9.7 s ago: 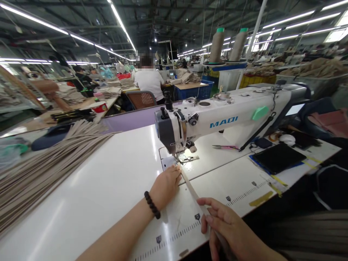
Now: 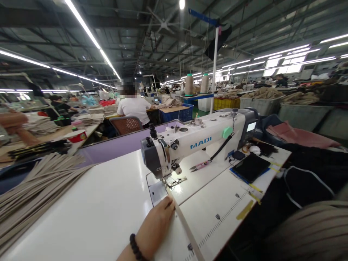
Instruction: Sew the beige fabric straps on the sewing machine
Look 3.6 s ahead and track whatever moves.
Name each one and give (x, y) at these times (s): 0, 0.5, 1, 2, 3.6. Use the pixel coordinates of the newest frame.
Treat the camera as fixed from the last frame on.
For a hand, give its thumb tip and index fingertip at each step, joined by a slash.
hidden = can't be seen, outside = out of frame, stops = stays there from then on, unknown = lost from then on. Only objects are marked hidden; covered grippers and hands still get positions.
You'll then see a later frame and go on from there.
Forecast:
beige fabric strap: (185, 226) (190, 233) (191, 234) (175, 204) (167, 187)
left hand: (169, 209)/(181, 206) (172, 209)/(178, 210) (172, 208)/(178, 211) (173, 208)/(178, 209) (157, 176)/(159, 175)

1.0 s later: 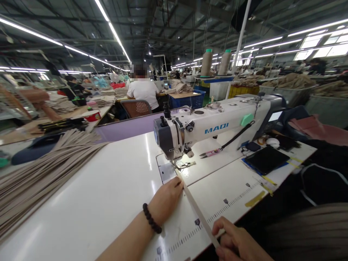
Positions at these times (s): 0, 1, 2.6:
beige fabric strap: (198, 211) (183, 184) (175, 168)
left hand: (180, 187)/(186, 190) (181, 187)/(186, 188) (166, 157)/(168, 157)
right hand: (218, 255)/(213, 243) (194, 198)/(191, 197) (181, 176)/(181, 175)

